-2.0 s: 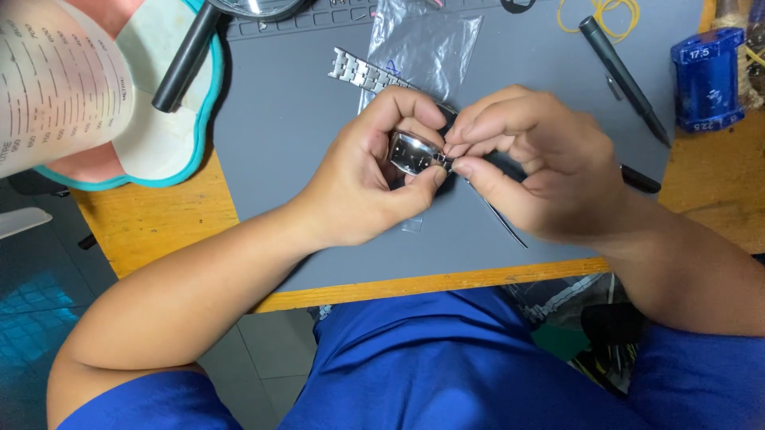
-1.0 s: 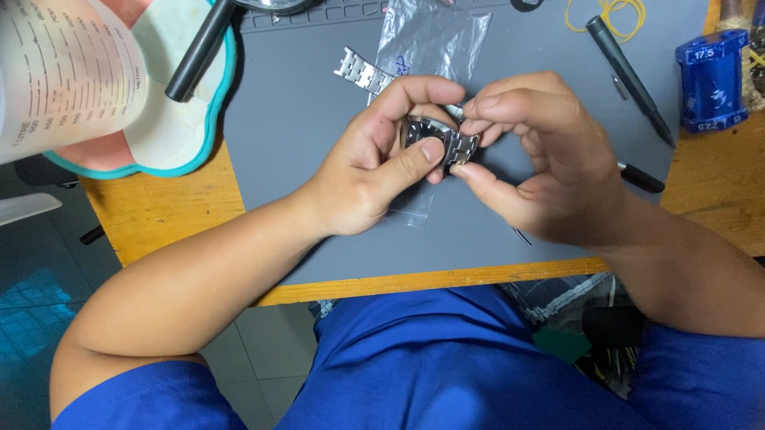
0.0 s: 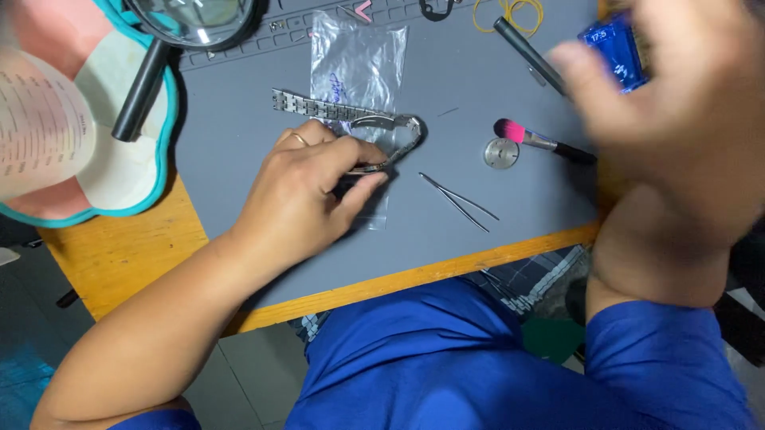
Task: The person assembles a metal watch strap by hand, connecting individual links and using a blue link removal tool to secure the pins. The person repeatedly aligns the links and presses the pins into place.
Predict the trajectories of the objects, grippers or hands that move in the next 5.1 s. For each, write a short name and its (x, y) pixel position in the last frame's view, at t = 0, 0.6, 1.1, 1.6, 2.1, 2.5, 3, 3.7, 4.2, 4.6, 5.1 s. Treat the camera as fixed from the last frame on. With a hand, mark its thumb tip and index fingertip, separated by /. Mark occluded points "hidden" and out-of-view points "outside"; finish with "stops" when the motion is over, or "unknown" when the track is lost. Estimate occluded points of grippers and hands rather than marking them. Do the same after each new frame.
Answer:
silver watch with metal link strap: (394, 146) (421, 136) (411, 139) (395, 141) stops
blue hexagonal watch tool: (614, 53) (641, 36) (504, 154) (422, 174) (421, 176) (415, 178) (405, 181) (400, 183) (393, 188) (395, 187) (389, 191)
left hand: (382, 180)/(380, 160) (373, 174)/(387, 165) (387, 178)/(389, 165) (381, 180)/(385, 167) (379, 179)/(378, 174) (380, 178)/(369, 182) stops
right hand: (562, 46)/(625, 39) (635, 59)/(674, 2) (518, 171)/(515, 125) (441, 184)/(431, 142) (440, 190)/(433, 145) (438, 186)/(427, 147) (428, 190)/(416, 148) stops

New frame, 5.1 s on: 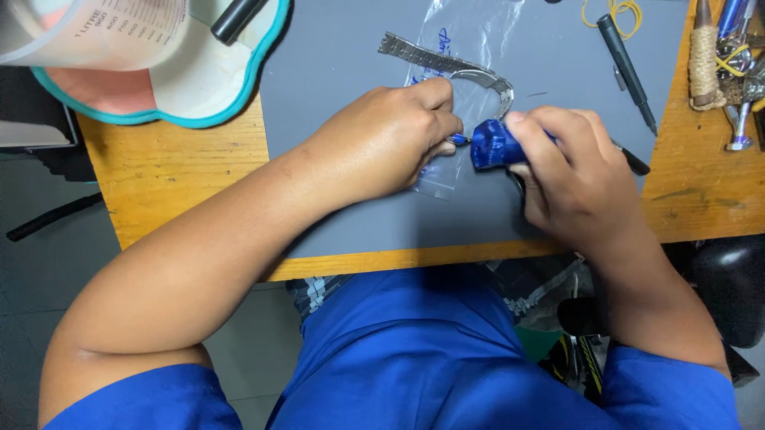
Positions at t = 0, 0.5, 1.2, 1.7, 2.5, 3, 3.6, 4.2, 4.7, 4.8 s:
silver watch with metal link strap: (476, 105) (481, 107) (482, 116) (500, 108) (591, 34) (509, 80) (524, 83) (505, 84) stops
blue hexagonal watch tool: (502, 143) (511, 148) (551, 137) (677, 110) (636, 115) stops
left hand: (451, 143)/(434, 147) (453, 142)/(436, 146) (462, 138)/(457, 137) (496, 119)/(511, 105) unknown
right hand: (518, 163)/(514, 117) (527, 170)/(529, 118) (564, 160)/(574, 106) (684, 136)/(701, 83) (439, 130)/(430, 133) (490, 225)/(477, 208) (613, 122)/(535, 109) (516, 82)/(504, 124) (514, 89)/(509, 131) (517, 87)/(515, 130)

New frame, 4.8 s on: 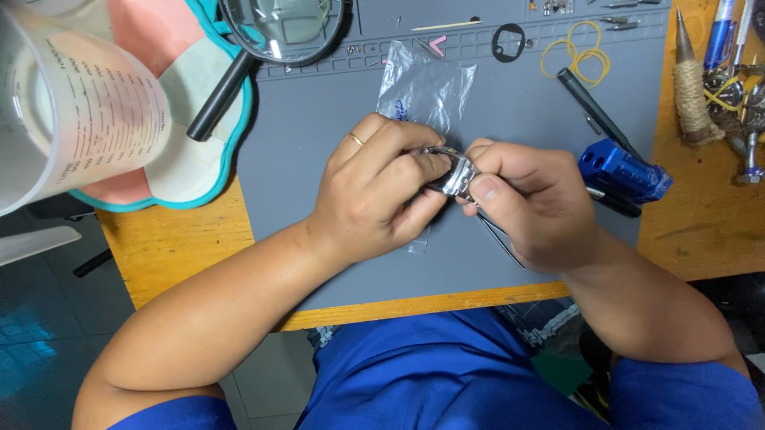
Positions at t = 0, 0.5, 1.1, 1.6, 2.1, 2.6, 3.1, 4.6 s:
silver watch with metal link strap: (455, 174) (457, 178) (449, 186) (435, 199) (438, 194) (446, 140) (443, 141) (451, 141)
thin metal strap pin: (512, 162) (512, 162) (512, 162) (512, 162) (512, 162) (512, 162) (487, 147) hidden
left hand: (449, 171)/(445, 168) (449, 191)/(444, 175) (442, 197)/(451, 161) (438, 222)/(438, 209) (435, 209)/(427, 203) (432, 179)/(405, 184) (433, 181)/(406, 188) (442, 187)/(415, 194)
right hand: (474, 173)/(480, 211) (479, 174)/(490, 210) (464, 191)/(475, 203) (438, 216)/(448, 212) (429, 215)/(460, 195) (540, 139)/(524, 121) (512, 147)/(503, 137) (493, 161)/(481, 156)

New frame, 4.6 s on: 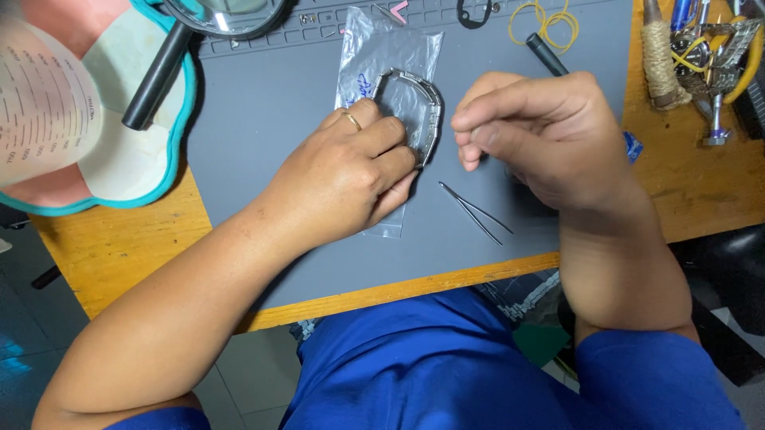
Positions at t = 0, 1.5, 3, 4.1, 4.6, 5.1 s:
silver watch with metal link strap: (423, 115) (411, 108) (417, 108) (418, 122) (416, 143) (413, 161)
thin metal strap pin: hidden hidden hidden (415, 161) (417, 145) hidden
left hand: (417, 164)/(389, 173) (404, 158)/(381, 167) (414, 162)/(390, 164) (422, 161)/(404, 151) (407, 163)/(407, 157) (401, 166)/(404, 167)
right hand: (468, 133)/(455, 127) (415, 154)/(413, 160) (422, 157)/(421, 162) (427, 156)/(416, 152) (422, 153)/(421, 130) (420, 182)/(418, 137)

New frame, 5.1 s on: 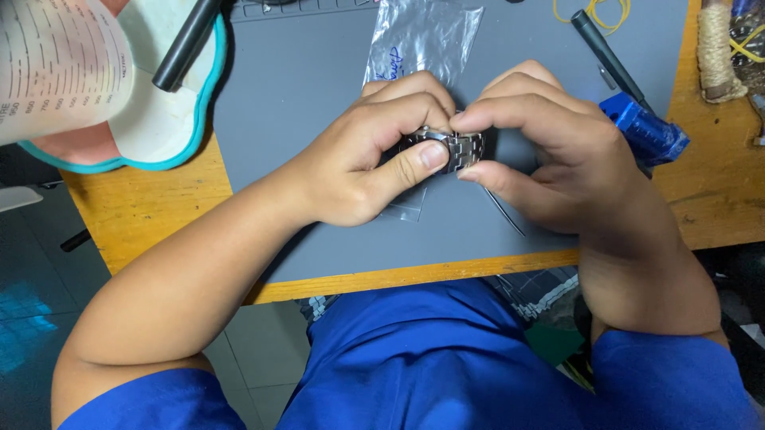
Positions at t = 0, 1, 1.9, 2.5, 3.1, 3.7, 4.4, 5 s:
silver watch with metal link strap: (452, 146) (455, 153) (444, 157) (443, 161) (444, 160) (465, 117) (473, 138) (457, 157)
blue hexagonal watch tool: (646, 130) (646, 130) (646, 130) (646, 130) (646, 130) (646, 130) (651, 117) (508, 170)
left hand: (441, 149)/(441, 152) (442, 152)/(446, 162) (436, 159)/(437, 167) (434, 163)/(440, 171) (434, 160)/(440, 169) (460, 161)/(451, 149) (466, 168)/(433, 162) (462, 167)/(439, 153)
right hand: (456, 168)/(458, 121) (449, 171)/(462, 138) (451, 183)/(465, 150) (445, 186)/(463, 155) (445, 184)/(464, 154) (543, 150)/(581, 84) (644, 140)/(668, 86) (520, 186)/(518, 139)

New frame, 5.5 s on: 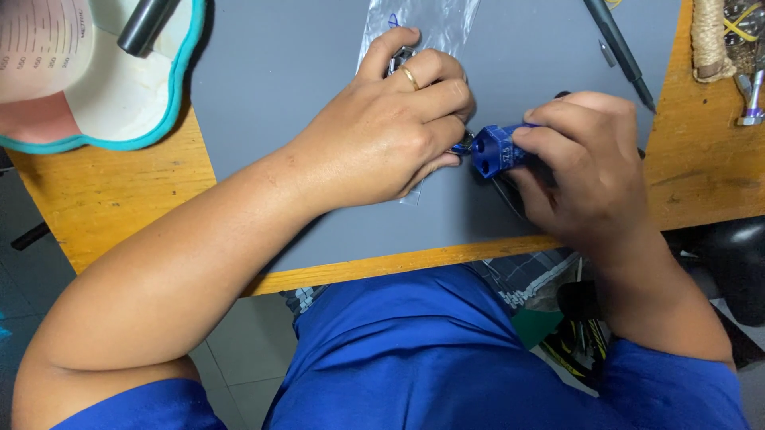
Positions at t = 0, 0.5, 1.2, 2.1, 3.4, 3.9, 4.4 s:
silver watch with metal link strap: (463, 142) (464, 144) (460, 142) (468, 139) (475, 140) (472, 122) (448, 113)
blue hexagonal watch tool: (506, 150) (507, 156) (500, 153) (516, 157) (587, 146) (702, 102) outside
left hand: (463, 150)/(444, 136) (460, 152)/(445, 136) (464, 154)/(447, 140) (474, 163)/(453, 150) (480, 163)/(466, 148) (472, 137)/(471, 126) (444, 126)/(458, 121)
right hand: (506, 160)/(519, 134) (510, 160)/(529, 144) (500, 165)/(518, 142) (522, 166)/(528, 147) (575, 164)/(612, 137) (668, 117)/(720, 77) (462, 118)/(463, 59)

